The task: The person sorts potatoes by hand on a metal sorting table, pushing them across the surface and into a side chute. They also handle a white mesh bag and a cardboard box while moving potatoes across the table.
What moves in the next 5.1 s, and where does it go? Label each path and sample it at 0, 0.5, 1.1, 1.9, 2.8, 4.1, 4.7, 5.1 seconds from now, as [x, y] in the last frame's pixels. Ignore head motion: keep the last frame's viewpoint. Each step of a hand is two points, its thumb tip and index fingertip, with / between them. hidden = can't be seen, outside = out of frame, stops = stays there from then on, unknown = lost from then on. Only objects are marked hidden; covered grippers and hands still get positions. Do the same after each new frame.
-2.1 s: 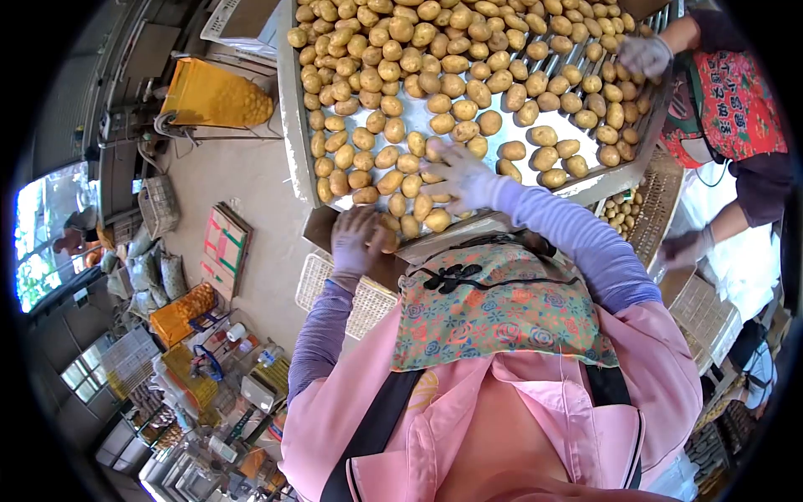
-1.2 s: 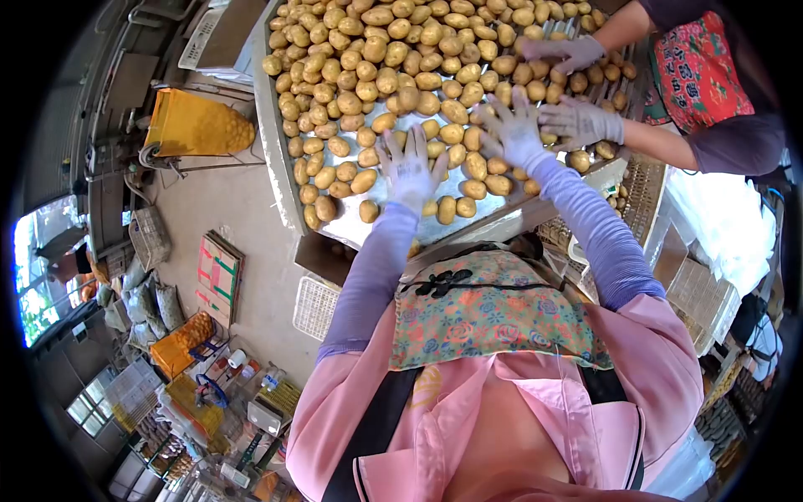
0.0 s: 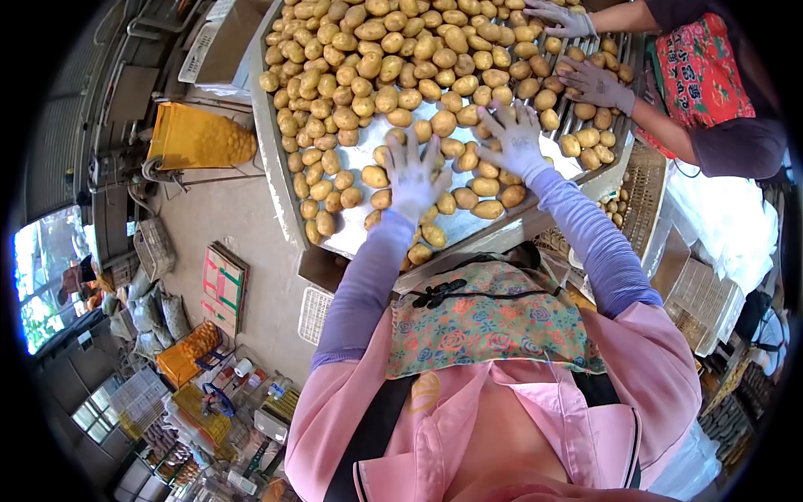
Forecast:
pile of yellow potatoes: [391, 94] [392, 105] [394, 102] [388, 97] [381, 102] [400, 113] [386, 94] [384, 78]
left hand: [441, 165]/[424, 134] [342, 226]/[324, 207] [411, 136]/[382, 113] [360, 217]/[347, 193] [392, 263]/[388, 241] [378, 266]/[369, 239] [371, 195]/[351, 166] [426, 211]/[414, 179]
right hand: [477, 147]/[478, 108] [406, 244]/[380, 220] [521, 111]/[522, 83] [405, 264]/[384, 244] [453, 223]/[437, 189] [497, 210]/[521, 154] [507, 140]/[508, 123] [475, 171]/[471, 124]

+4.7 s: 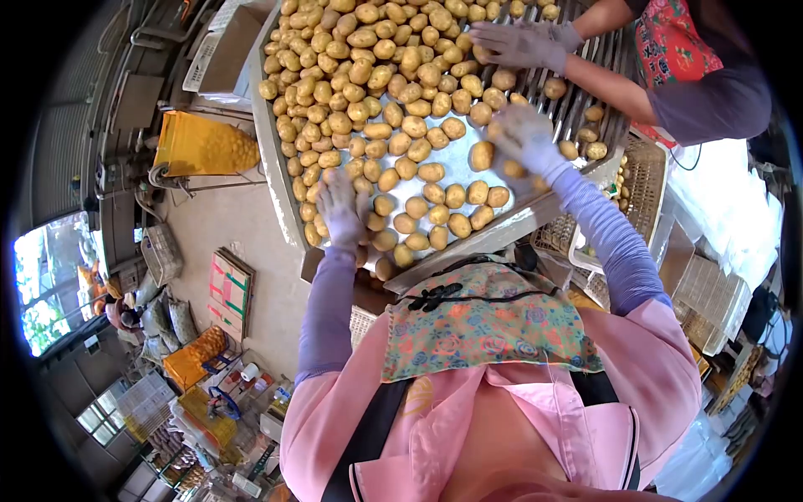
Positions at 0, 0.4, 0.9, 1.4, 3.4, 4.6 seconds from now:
pile of yellow potatoes: [376, 98] [375, 82] [390, 54] [371, 93] [365, 95] [375, 109]
left hand: [366, 196]/[346, 168] [419, 210]/[406, 179] [374, 176]/[347, 159] [378, 260]/[366, 236] [432, 164]/[403, 142] [420, 231]/[409, 201]
right hand: [495, 137]/[496, 121] [467, 169]/[461, 123] [425, 220]/[413, 180] [490, 212]/[477, 166] [471, 171]/[461, 152] [481, 217]/[456, 191]

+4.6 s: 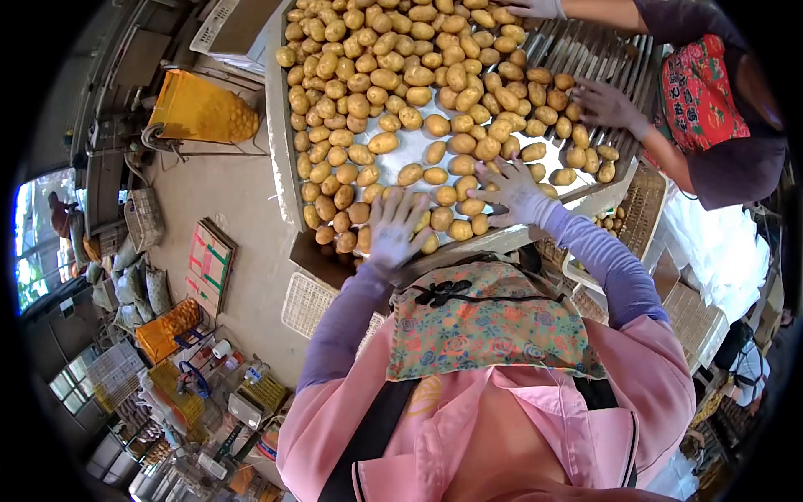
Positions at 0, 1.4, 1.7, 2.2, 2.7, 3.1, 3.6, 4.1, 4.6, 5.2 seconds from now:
pile of yellow potatoes: [401, 94] [395, 98] [398, 88] [409, 76] [399, 104] [396, 88] [393, 93] [391, 105] [394, 96] [399, 74]
left hand: [429, 226]/[423, 194] [359, 257]/[351, 233] [375, 176]/[346, 160] [408, 120]/[379, 101] [370, 251]/[360, 225] [372, 179]/[354, 154] [405, 124]/[376, 105] [407, 241]/[408, 214] [375, 199]/[354, 175] [430, 110]/[404, 88]
right hand: [491, 219]/[470, 190] [442, 240]/[413, 218] [417, 266]/[399, 261] [519, 125]/[529, 96] [478, 215]/[463, 180] [403, 260]/[386, 249] [586, 134]/[596, 118] [475, 213]/[469, 169] [409, 257]/[396, 252] [504, 74]/[510, 53]

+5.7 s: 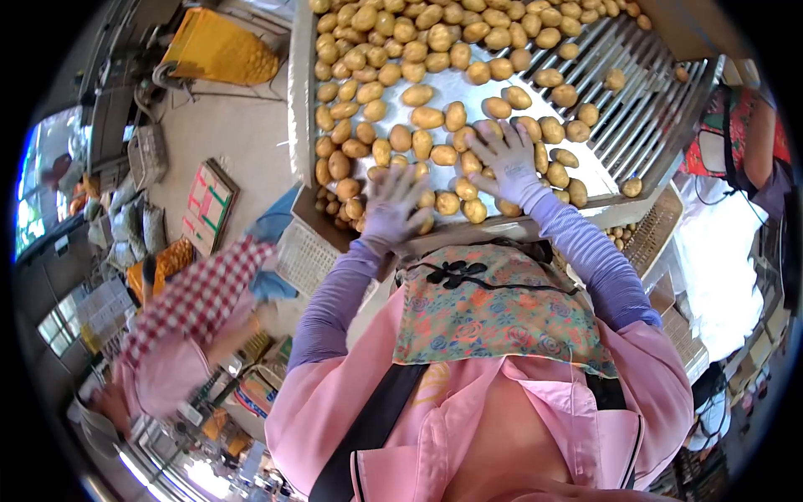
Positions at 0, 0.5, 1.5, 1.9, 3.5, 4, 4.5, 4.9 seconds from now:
white cardboard box with plastic liner: hidden hidden hidden hidden [433, 367] [429, 360] [394, 356] [355, 280]
pile of yellow potatoes: [427, 69] [446, 62] [437, 38] [444, 41] [429, 37] stops
left hand: [424, 207]/[425, 176] [439, 155]/[422, 125] [439, 210]/[435, 187] [360, 258]/[352, 237] [470, 342]/[473, 342] [454, 340]/[450, 345] [443, 328]/[438, 334] [430, 283]/[427, 283]
right hand: [472, 169]/[465, 137] [469, 194]/[456, 178] [501, 210]/[482, 184] [444, 225]/[411, 188] [398, 174]/[391, 165] [372, 234]/[354, 224] [372, 235]/[358, 226] [373, 234]/[360, 229]

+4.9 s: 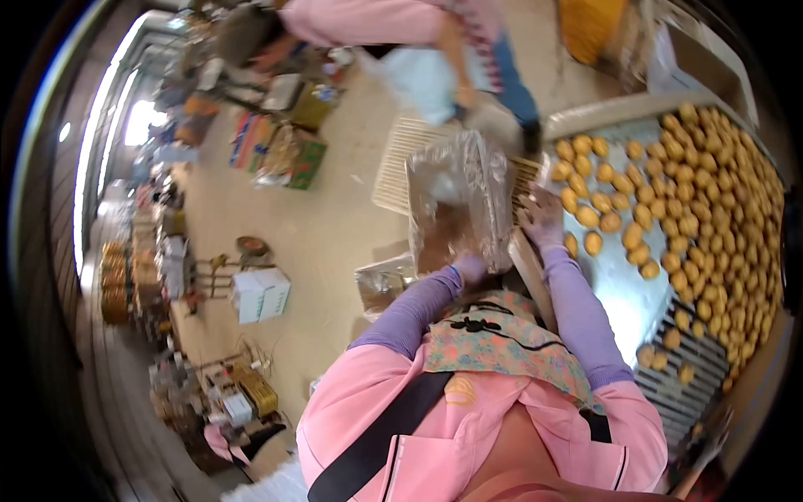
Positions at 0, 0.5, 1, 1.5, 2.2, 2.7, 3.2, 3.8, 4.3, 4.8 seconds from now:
white cardboard box with plastic liner: [460, 203] [499, 189] [498, 177] [522, 170] stops
pile of yellow potatoes: [690, 213] [690, 213] [690, 213] [715, 231] [680, 229] [657, 229] [643, 247] [643, 240] [654, 238] [656, 227]
left hand: [479, 276]/[476, 273] [516, 272]/[519, 271] [520, 265]/[522, 263] [583, 165]/[584, 160] unknown
right hand: [522, 210]/[522, 196] [526, 207]/[526, 192] [534, 215]/[536, 201] [626, 315]/[631, 304] unknown

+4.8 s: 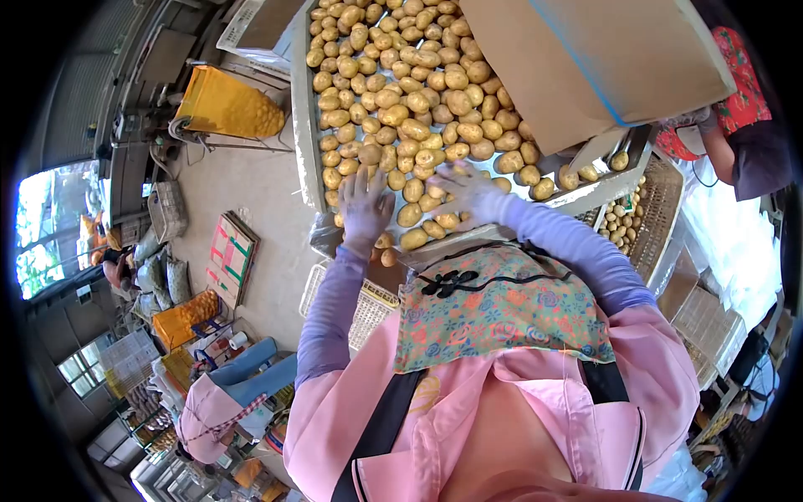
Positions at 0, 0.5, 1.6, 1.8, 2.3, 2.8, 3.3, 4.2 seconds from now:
pile of yellow potatoes: [408, 110] [389, 120] [378, 113] [377, 113] [375, 115] [376, 108] [375, 105] [395, 100]
left hand: [394, 182]/[384, 156] [393, 201]/[382, 174] [403, 206]/[391, 191] [397, 169]/[381, 154] [378, 170]/[360, 155] [388, 191]/[382, 180] [412, 203]/[403, 174] [408, 159]/[385, 134]
right hand: [447, 223]/[426, 211] [461, 201]/[445, 176] [471, 214]/[447, 190] [443, 225]/[415, 204] [423, 202]/[407, 178] [445, 220]/[427, 196] [458, 200]/[446, 178] [449, 212]/[435, 187]

